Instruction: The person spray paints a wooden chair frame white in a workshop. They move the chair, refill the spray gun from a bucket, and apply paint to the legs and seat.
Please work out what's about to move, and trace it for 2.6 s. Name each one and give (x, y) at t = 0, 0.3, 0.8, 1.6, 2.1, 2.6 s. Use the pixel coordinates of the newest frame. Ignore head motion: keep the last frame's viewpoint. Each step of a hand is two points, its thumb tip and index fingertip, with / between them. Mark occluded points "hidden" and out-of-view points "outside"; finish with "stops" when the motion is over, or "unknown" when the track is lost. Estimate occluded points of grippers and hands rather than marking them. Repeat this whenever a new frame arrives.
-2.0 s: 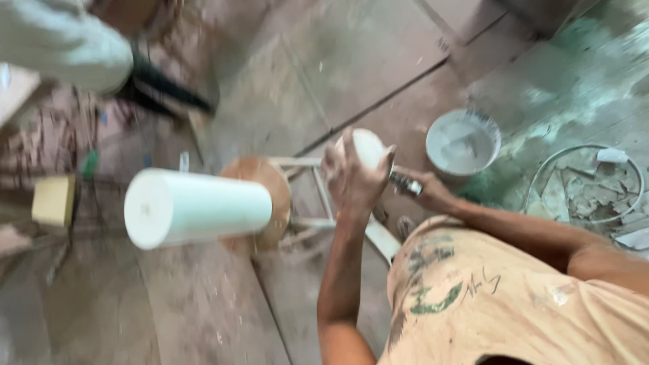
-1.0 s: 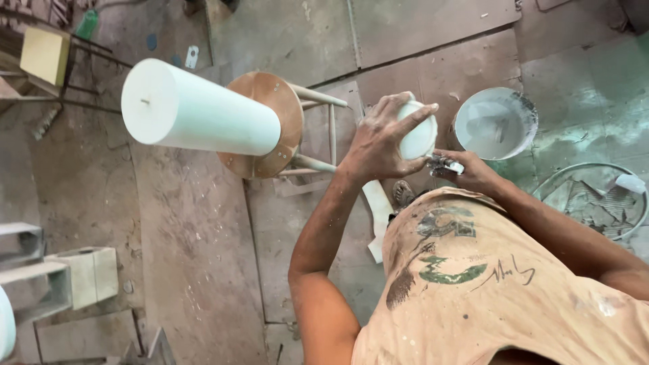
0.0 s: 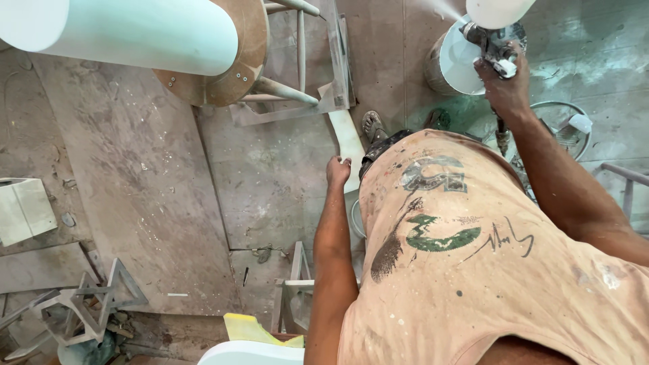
spray gun with white paint cup: (494, 32) (490, 33) (487, 35) (466, 34) (455, 4) (444, 7)
left hand: (351, 153)/(339, 151) (365, 132)/(353, 131) (368, 151)/(361, 162) (352, 146)/(351, 154) (476, 65)/(498, 65) (496, 89)/(512, 57)
right hand: (476, 63)/(489, 50) (470, 62)/(483, 48) (465, 65)/(482, 52) (450, 64)/(467, 48) (447, 41)/(449, 45) (452, 27)/(458, 16)

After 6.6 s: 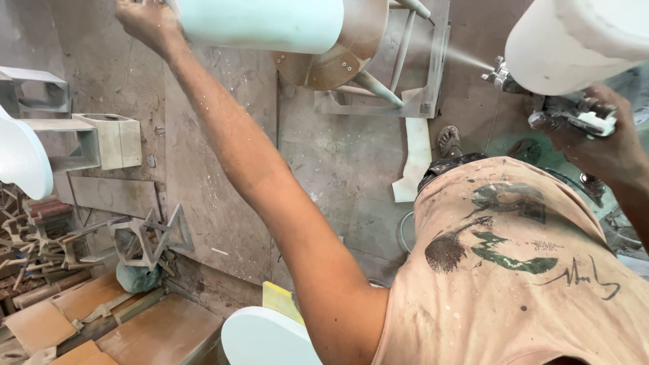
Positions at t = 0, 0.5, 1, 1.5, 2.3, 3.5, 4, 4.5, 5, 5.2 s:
spray gun with white paint cup: (553, 81) (543, 100) (540, 101) (543, 90) (560, 68) (624, 75) (604, 83) (601, 86) stops
white tapered cylinder: (253, 20) (245, 13) (247, 7) (257, 1) (295, 54) stops
left hand: outside outside outside outside (548, 110)/(552, 101) (607, 111)/(602, 99) (591, 115)/(587, 107) (586, 122)/(584, 110) (589, 120)/(587, 117) (592, 120)/(590, 117)
right hand: (539, 129)/(543, 111) (528, 142)/(529, 126) (526, 144)/(526, 121) (524, 131)/(527, 112) (549, 102)/(553, 90) (603, 111)/(606, 90) (584, 112)/(586, 101) (585, 117)/(583, 111) (586, 121)/(583, 113) (584, 123)/(584, 114)

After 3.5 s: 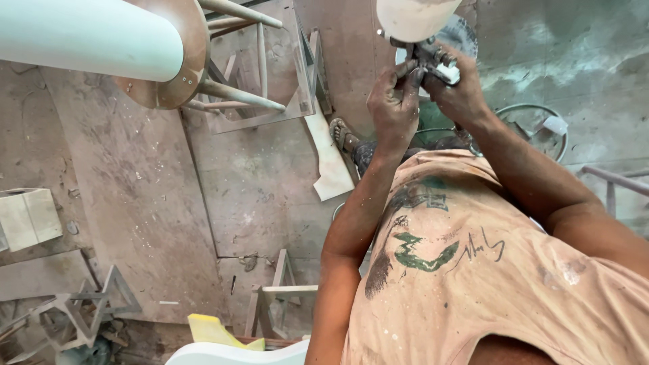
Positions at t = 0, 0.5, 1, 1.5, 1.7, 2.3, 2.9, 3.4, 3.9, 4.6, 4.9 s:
spray gun with white paint cup: (421, 41) (411, 51) (409, 54) (413, 57) (414, 58) (403, 61) (402, 73) (383, 76) (381, 75) (388, 80) (386, 80)
left hand: (418, 73)/(412, 65) (410, 80)/(405, 74) (408, 87)/(404, 77) (411, 85)/(412, 83) (412, 84)/(414, 82) (406, 97)/(402, 100) (397, 101)/(398, 98) (394, 104)/(377, 82) (400, 105)/(390, 93) (391, 106)/(380, 92) (390, 108)/(383, 99)
right hand: (421, 74)/(417, 56) (411, 79)/(407, 69) (411, 83)/(406, 78) (416, 87)/(410, 81) (416, 88)/(412, 81) (412, 96)/(404, 83) (414, 91)/(413, 96) (405, 89)/(400, 93) (402, 93)/(396, 92) stops

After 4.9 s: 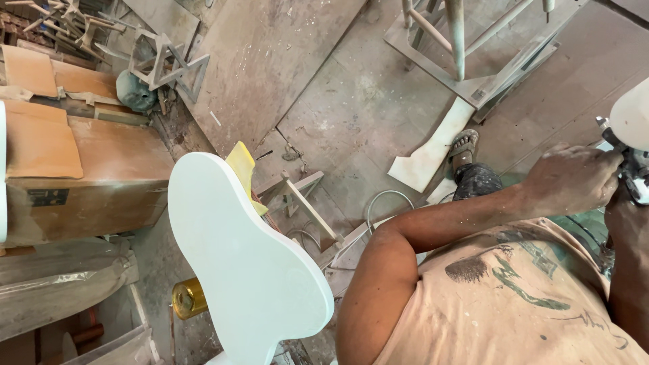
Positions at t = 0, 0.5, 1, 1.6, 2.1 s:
spray gun with white paint cup: (635, 147) outside outside outside outside
left hand: (623, 172)/(622, 158) (615, 191)/(612, 178) (611, 215)/(606, 207) (644, 237)/outside outside
right hand: (609, 169)/(606, 164) (628, 187)/(639, 174) outside outside outside

